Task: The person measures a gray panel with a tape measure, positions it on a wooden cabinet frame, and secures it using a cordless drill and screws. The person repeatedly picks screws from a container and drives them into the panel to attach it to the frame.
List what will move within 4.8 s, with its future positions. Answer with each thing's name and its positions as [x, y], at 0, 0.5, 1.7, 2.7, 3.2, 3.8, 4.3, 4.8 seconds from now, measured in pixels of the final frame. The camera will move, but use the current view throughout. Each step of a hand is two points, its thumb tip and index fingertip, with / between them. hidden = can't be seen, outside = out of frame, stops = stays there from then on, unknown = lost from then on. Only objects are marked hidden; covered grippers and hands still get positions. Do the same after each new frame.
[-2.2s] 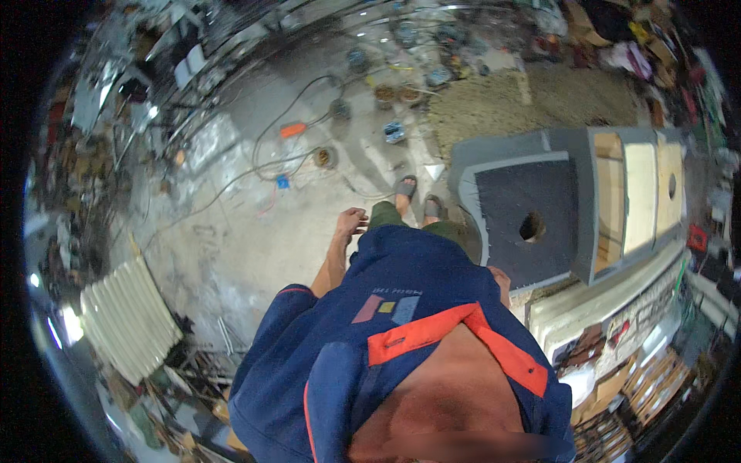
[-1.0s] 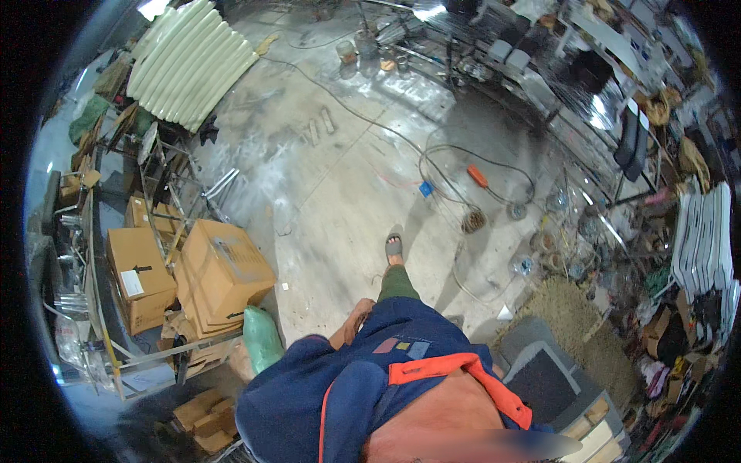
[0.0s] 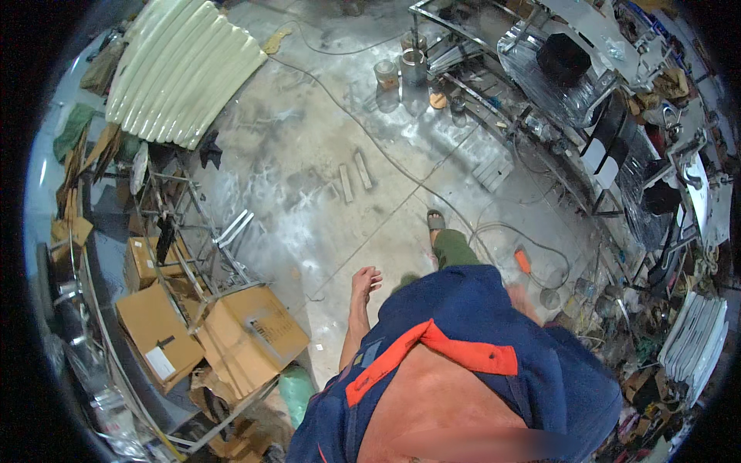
clear plastic jar of brass screws: hidden hidden outside outside outside [326, 18] [333, 81] [358, 283]
left hand: [374, 267]/[376, 268] [332, 222]/[334, 224] [316, 1]/[316, 5] [351, 9]/[347, 9] outside [333, 21]/[338, 23] [343, 95]/[347, 102] [427, 133]/[425, 129]
right hand: [502, 295]/[504, 298] [437, 107]/[436, 112] [370, 29]/[365, 30] [259, 14]/[256, 18] [244, 55]/[243, 57] [302, 31]/[309, 32] [330, 108]/[335, 117] [345, 272]/[340, 275]

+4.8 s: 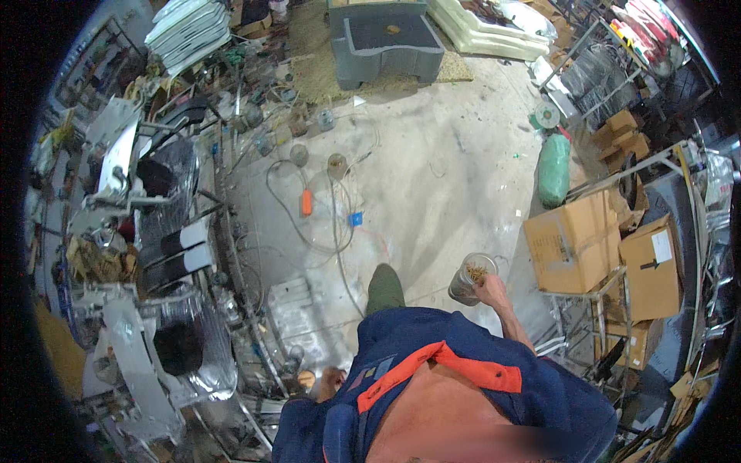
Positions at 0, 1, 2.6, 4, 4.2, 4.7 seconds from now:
clear plastic jar of brass screws: [474, 279] hidden [327, 28] [424, 89] [441, 82] [470, 49]
small clear jar of silver hardware: hidden hidden [282, 67] [334, 5] [361, 23] [420, 24]
left hand: [341, 363]/[341, 368] [285, 54]/[283, 57] [279, 66]/[273, 71] [329, 1]/[328, 4] [358, 20]/[356, 23] [416, 22]/[414, 25]
right hand: [475, 286]/[480, 284] [431, 97]/[433, 100] [326, 17]/[329, 19] [425, 96]/[424, 101] [444, 90]/[441, 94] [488, 79]/[488, 85]

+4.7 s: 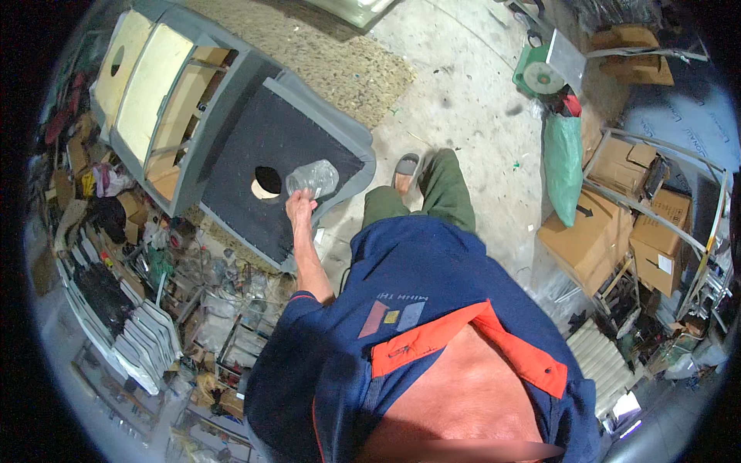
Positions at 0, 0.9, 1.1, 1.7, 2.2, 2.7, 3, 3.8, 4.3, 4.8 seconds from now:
clear plastic jar of brass screws: [452, 243] [456, 13] outside [158, 50] stops
small clear jar of silver hardware: [313, 181] [241, 131] [201, 108] [146, 96] stops
brass screw: hidden hidden hidden hidden hidden hidden hidden hidden outside [157, 16]
left hand: [306, 190]/[309, 194] [238, 146]/[244, 147] [200, 117]/[207, 119] [147, 96]/[144, 103] [152, 53]/[152, 54] [163, 53]/[164, 53] [163, 52]/[164, 53] [146, 32]/[146, 36] [150, 3]/[152, 5] [151, 25]/[153, 25]
right hand: [489, 275]/[490, 276] [460, 27]/[468, 29] outside [171, 44]/[168, 47] outside outside outside outside outside outside

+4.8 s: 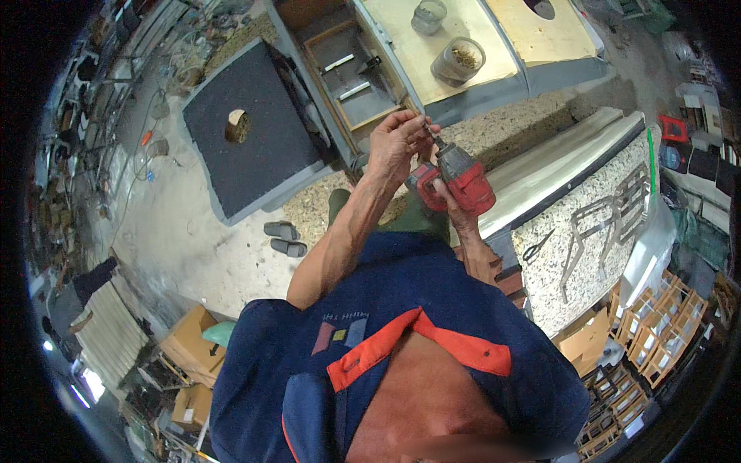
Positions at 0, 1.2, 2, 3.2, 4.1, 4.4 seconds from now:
red cordless drill: [452, 183] [471, 44] [462, 55] [464, 49] [466, 49] [477, 63]
brass screw: [428, 130] [449, 13] [451, 38] [460, 41] [465, 47] [463, 34]
left hand: [420, 116]/[421, 115] [444, 8]/[447, 10] [431, 5]/[435, 6] [442, 17]/[442, 18] [441, 11]/[442, 13] [447, 14]/[447, 13]
right hand: [436, 183]/[443, 168] [463, 52]/[464, 44] [458, 66]/[458, 63] [460, 65]/[462, 62] [460, 66]/[463, 63] [466, 76]/[470, 71]

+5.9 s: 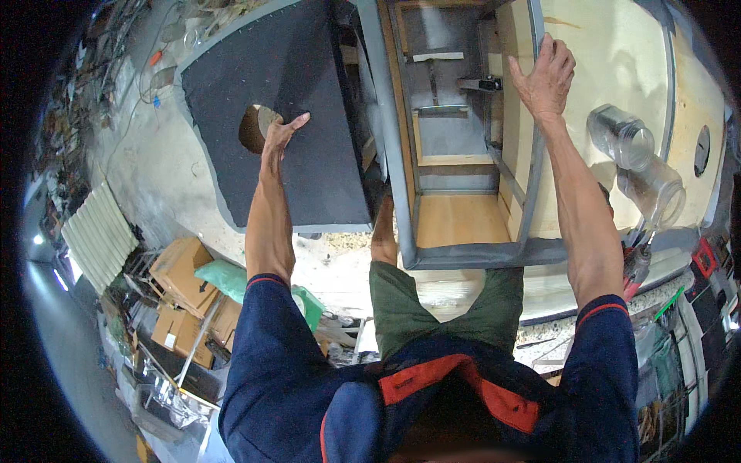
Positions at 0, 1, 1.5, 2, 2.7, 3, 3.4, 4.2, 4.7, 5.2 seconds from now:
dark gray upholstered panel with round hole: [273, 122] [279, 124] [280, 129] [279, 132] [277, 130] [278, 126] [276, 127] [281, 136] [296, 164] [282, 132]
left hand: [309, 115]/[281, 120] [310, 122]/[274, 124] [320, 121]/[289, 124] [321, 122]/[291, 120] [324, 116]/[301, 117] [323, 110]/[297, 109] [326, 113]/[297, 115] [329, 111]/[294, 115] [328, 105]/[274, 82] [322, 110]/[284, 111]
right hand: [515, 59]/[548, 35] [507, 58]/[544, 36] [510, 57]/[549, 35] [495, 67]/[542, 46] [368, 168]/[404, 154] [368, 164]/[403, 154] [370, 165]/[403, 155] [372, 166]/[405, 154] [392, 232]/[410, 223] [391, 235]/[410, 234]

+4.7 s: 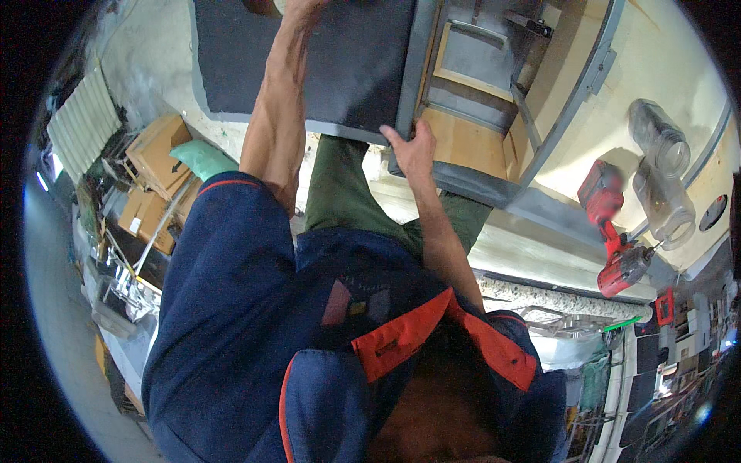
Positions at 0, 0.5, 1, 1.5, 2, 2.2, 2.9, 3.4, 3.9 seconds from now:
dark gray upholstered panel with round hole: [301, 29] outside [300, 8] outside outside stops
right hand: [387, 128]/[408, 125] [384, 131]/[405, 136] [387, 131]/[406, 135] [387, 129]/[403, 133] [412, 56]/[434, 53] outside unknown

